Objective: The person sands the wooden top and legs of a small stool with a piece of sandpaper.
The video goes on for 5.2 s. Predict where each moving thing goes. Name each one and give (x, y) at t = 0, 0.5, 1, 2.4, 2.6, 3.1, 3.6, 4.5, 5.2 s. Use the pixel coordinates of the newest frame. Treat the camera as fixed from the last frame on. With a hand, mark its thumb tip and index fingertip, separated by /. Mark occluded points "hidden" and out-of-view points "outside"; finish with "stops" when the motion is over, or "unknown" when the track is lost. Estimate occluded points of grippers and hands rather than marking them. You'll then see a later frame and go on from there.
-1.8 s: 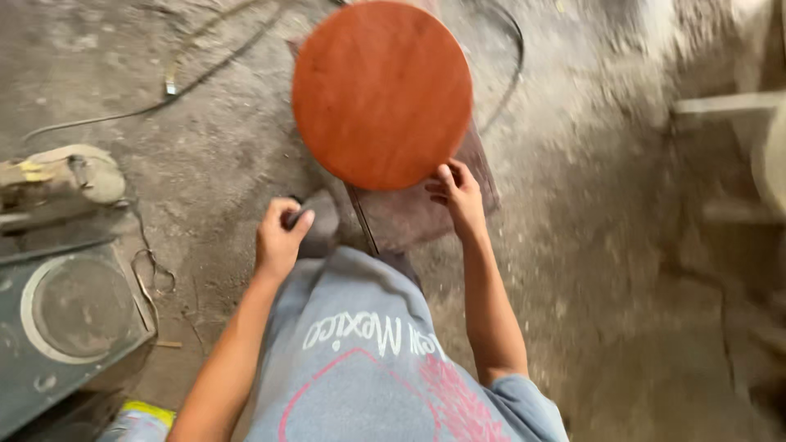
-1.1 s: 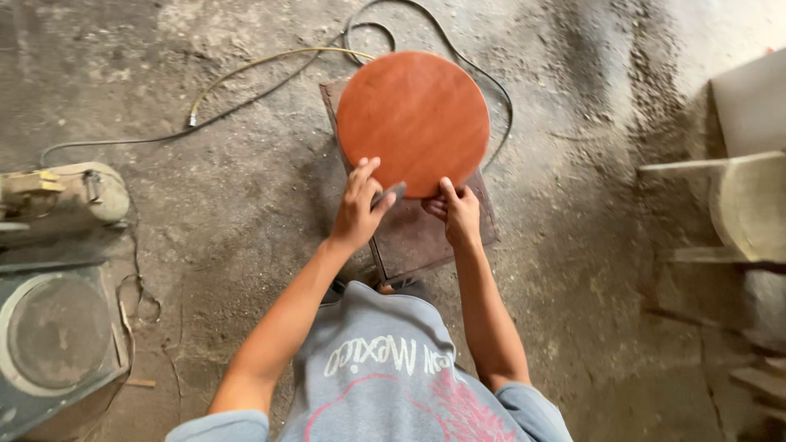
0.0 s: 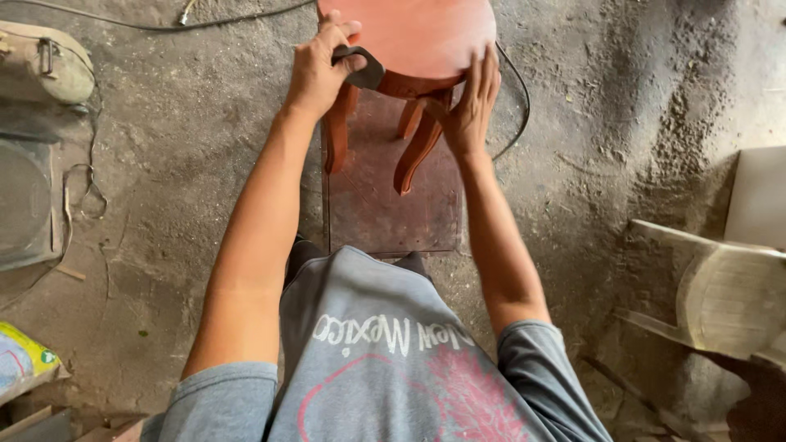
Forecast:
round red-brown wooden stool: (407, 43) (454, 33) (475, 24) (512, 31) (512, 42) (513, 41) (512, 44) (510, 53) (531, 97)
dark piece of sandpaper: (361, 66) (347, 72) (353, 75) (498, 140) (497, 93) (410, 119) (438, 123) (468, 259) (451, 234)
left hand: (370, 59)/(353, 36) (355, 66)/(332, 61) (358, 67)/(331, 64) (399, 111)/(421, 49) (404, 110)/(427, 48) (400, 110)/(421, 45) (399, 106)/(414, 39) (386, 121)/(397, 53) (443, 172)/(454, 126)
right hand: (426, 96)/(478, 55) (420, 151)/(457, 126) (435, 145)/(468, 123) (513, 141)/(512, 135) (501, 93)/(505, 82) (407, 140)/(430, 109) (429, 138)/(453, 111) (472, 260)/(473, 254) (454, 232)/(453, 225)

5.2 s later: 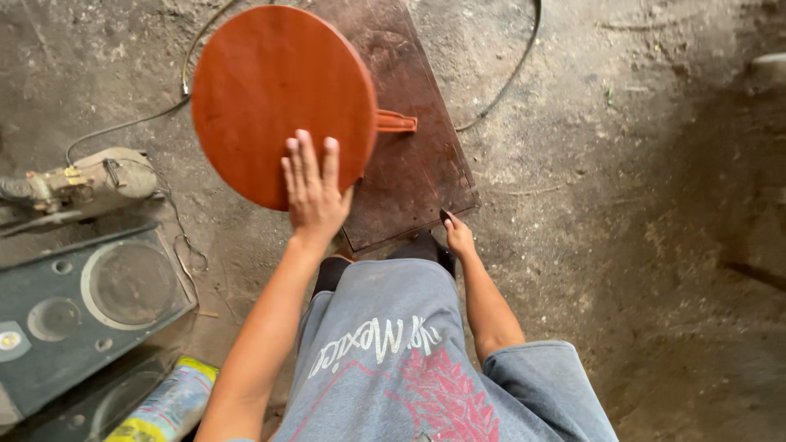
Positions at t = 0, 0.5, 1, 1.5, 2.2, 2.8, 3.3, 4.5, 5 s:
round red-brown wooden stool: (285, 107) (287, 79) (376, 109) stops
dark piece of sandpaper: (445, 216) (463, 215) (456, 168) (362, 79) (344, 36) (339, 44) (367, 74) (378, 95) (383, 80)
left hand: (358, 178)/(329, 133) (329, 167)/(313, 134) (286, 334)/(281, 330) (250, 349)/(247, 338) (173, 294)/(166, 287) (195, 150)/(196, 139) (159, 123)/(161, 120) (182, 32)/outside (292, 109)/(321, 104)
right hand: (445, 214)/(445, 204) (459, 200)/(465, 203) (455, 164)/(463, 148) (360, 95)/(356, 70) (339, 66)/(343, 33) (333, 62)/(338, 34) (350, 81)/(376, 69) (364, 106)/(385, 86) (366, 96)/(388, 78)

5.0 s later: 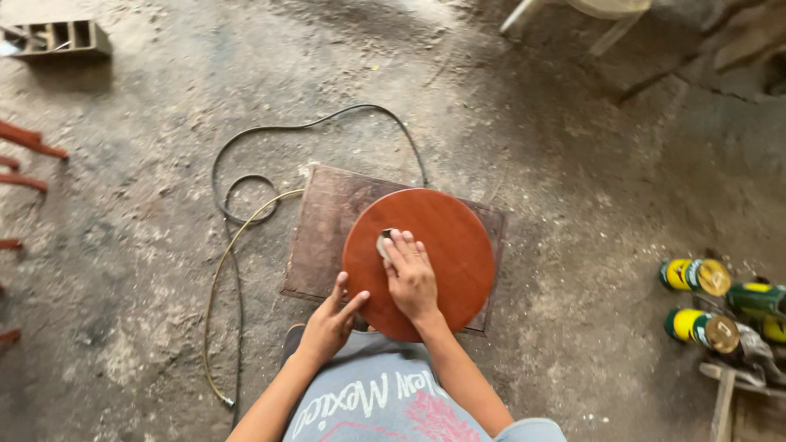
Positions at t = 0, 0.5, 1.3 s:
dark piece of sandpaper: (387, 243) (376, 240) (387, 259)
left hand: (350, 317)/(367, 293) (341, 320)/(349, 287) (348, 294)/(324, 259)
right hand: (388, 261)/(388, 240) (373, 254)/(373, 238) (386, 274)/(388, 259)

